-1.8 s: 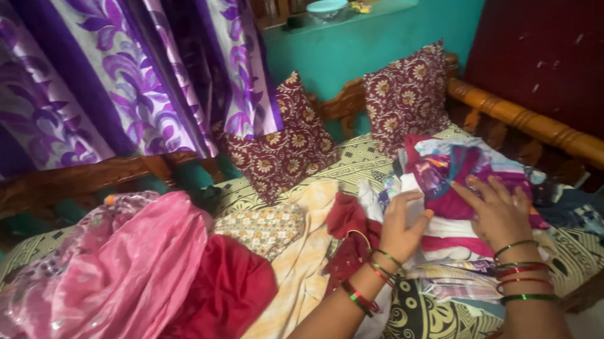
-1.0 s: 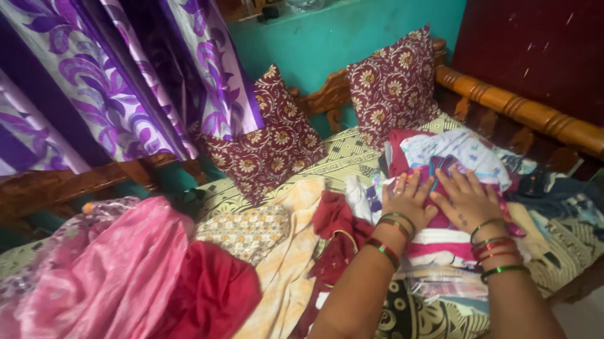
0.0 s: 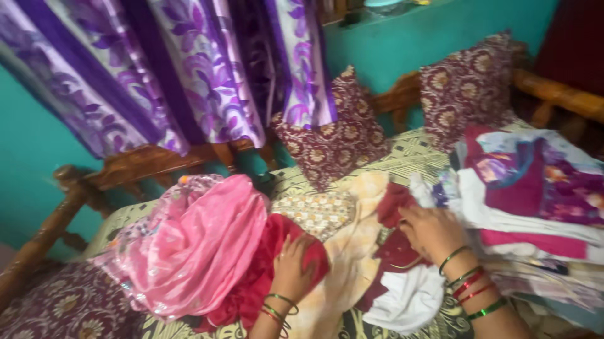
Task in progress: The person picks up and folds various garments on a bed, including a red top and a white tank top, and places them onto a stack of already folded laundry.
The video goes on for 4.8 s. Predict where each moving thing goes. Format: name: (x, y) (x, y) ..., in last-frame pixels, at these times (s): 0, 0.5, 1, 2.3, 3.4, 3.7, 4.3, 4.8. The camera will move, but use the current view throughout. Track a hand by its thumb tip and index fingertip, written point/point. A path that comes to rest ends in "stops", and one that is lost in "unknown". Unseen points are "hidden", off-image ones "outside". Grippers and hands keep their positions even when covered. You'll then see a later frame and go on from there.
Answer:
dark red blouse with gold piping: (396, 240) (396, 232) (376, 227) (333, 254) (330, 257) (332, 256) (334, 254) (333, 260)
left hand: (313, 267)/(311, 242) (299, 269)/(293, 247) (304, 264)/(299, 246) (254, 237)/(258, 238) (301, 258)/(299, 246) (302, 253)/(299, 237) (297, 257)/(296, 233) (288, 257)/(293, 249)
right hand: (405, 228)/(403, 212) (401, 221)/(398, 210) (357, 227)/(356, 215) (364, 224)/(363, 219) (325, 263)/(322, 251) (334, 257)/(331, 245) (359, 232)/(358, 223) (371, 242)/(366, 231)

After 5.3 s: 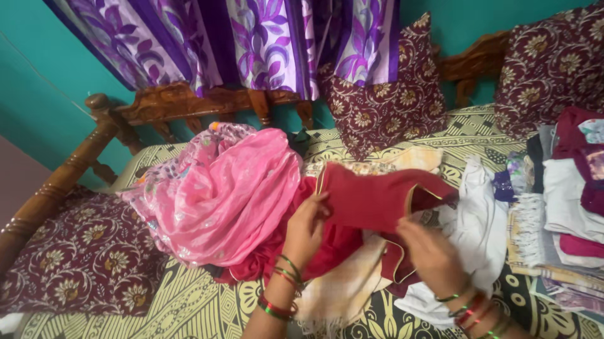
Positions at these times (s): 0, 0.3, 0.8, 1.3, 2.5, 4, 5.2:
dark red blouse with gold piping: (377, 202) (380, 218) (373, 220) (379, 227) (381, 243) (367, 230) (379, 250)
left hand: (317, 219)/(323, 213) (357, 259)/(359, 245) (362, 254)/(367, 247) (320, 203)/(322, 200) (326, 226)/(336, 209) (370, 247)/(366, 211) (368, 229)/(380, 232)
right hand: (414, 241)/(402, 227) (380, 275)/(368, 260) (379, 265)/(368, 253) (417, 274)/(413, 259) (422, 265)/(421, 259) (391, 225)/(380, 212) (410, 222)/(410, 222)

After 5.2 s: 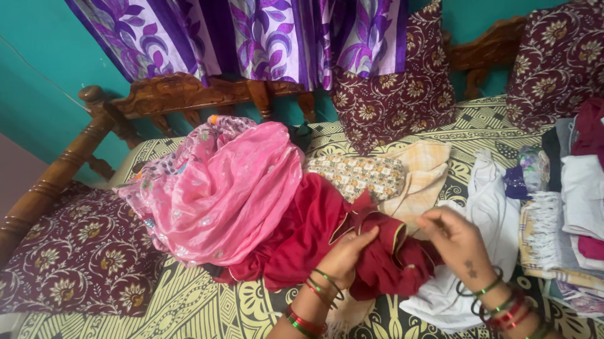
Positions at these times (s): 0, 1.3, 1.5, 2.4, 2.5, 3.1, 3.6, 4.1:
dark red blouse with gold piping: (387, 252) (404, 254) (402, 261) (389, 223) (388, 230) (390, 235) (380, 231) (381, 232)
left hand: (375, 231)/(388, 233) (352, 211)/(358, 215) (378, 237)/(370, 230) (351, 215)/(359, 219) (350, 225)/(358, 227) (359, 235)/(362, 234) (365, 242)/(373, 230) (369, 239)/(363, 230)
right hand: (420, 223)/(420, 223) (441, 228)/(426, 206) (430, 240)/(414, 220) (458, 203)/(451, 194) (444, 216)/(435, 214) (431, 217)/(420, 210) (384, 236)/(384, 222) (378, 247)/(377, 227)

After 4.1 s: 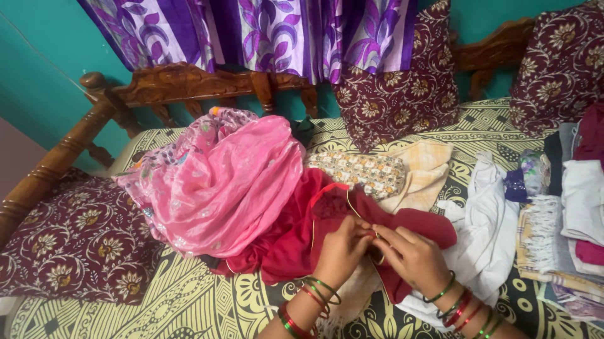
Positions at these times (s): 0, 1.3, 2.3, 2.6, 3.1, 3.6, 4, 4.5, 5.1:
dark red blouse with gold piping: (382, 231) (373, 229) (461, 248) (452, 244) (431, 304) (413, 162) (392, 189) (400, 189) (397, 193)
left hand: (370, 238)/(364, 228) (377, 239)/(376, 212) (328, 209)/(328, 195) (319, 219)/(322, 207) (330, 169)/(328, 165) (326, 224)/(334, 219) (320, 249)/(323, 244) (307, 218)/(297, 211) (294, 215)/(272, 211)
right hand: (378, 246)/(378, 226) (391, 231)/(389, 223) (489, 177)/(493, 170) (529, 192)/(526, 182) (544, 164)/(546, 156) (487, 211)/(487, 206) (472, 267)/(461, 256) (429, 260)/(415, 247) (411, 273)/(396, 256)

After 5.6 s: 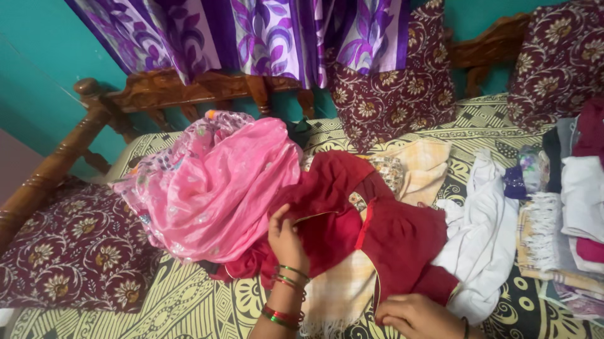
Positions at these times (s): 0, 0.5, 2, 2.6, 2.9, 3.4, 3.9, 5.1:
dark red blouse with gold piping: (382, 221) (380, 220) (400, 232) (404, 232) (398, 230) (397, 230) (396, 229) (392, 229)
left hand: (290, 222)/(288, 209) (314, 213)/(310, 201) (382, 266)/(390, 256) (370, 250)/(374, 238) (350, 229)/(352, 217) (346, 230)/(348, 219) (348, 232)/(351, 220) (337, 224)/(338, 213)
right hand: (384, 325)/(382, 321) (389, 293)/(386, 290) (399, 269)/(402, 260) (396, 271)/(402, 261) (392, 284)/(397, 266) (422, 252)/(428, 239) (428, 246)/(436, 221) (410, 263)/(413, 241)

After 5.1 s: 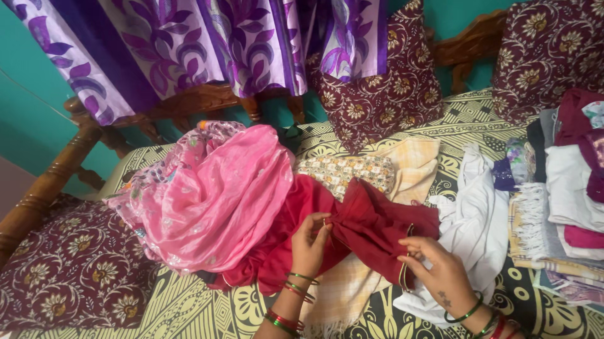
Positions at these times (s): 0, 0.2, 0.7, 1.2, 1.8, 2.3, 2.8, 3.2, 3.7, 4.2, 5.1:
dark red blouse with gold piping: (382, 229) (380, 229) (398, 208) (416, 229) (462, 256) (453, 142) (370, 233) (373, 219) (354, 213) (351, 222) (406, 257)
left hand: (328, 227)/(328, 216) (326, 226)/(326, 214) (345, 202)/(343, 188) (364, 180)/(366, 162) (374, 211)/(373, 185) (371, 176)/(369, 161) (328, 282)/(333, 277) (387, 294)/(382, 272) (315, 223)/(326, 218) (302, 242)/(315, 242) (276, 217)/(283, 212)
right hand: (401, 262)/(403, 240) (408, 254)/(412, 239) (449, 190)/(447, 171) (497, 162)/(496, 148) outside (552, 154)/(559, 141) (412, 298)/(405, 290) (389, 285)/(384, 272) (414, 230)/(402, 205) (413, 217)/(392, 187) (490, 216)/(486, 199)

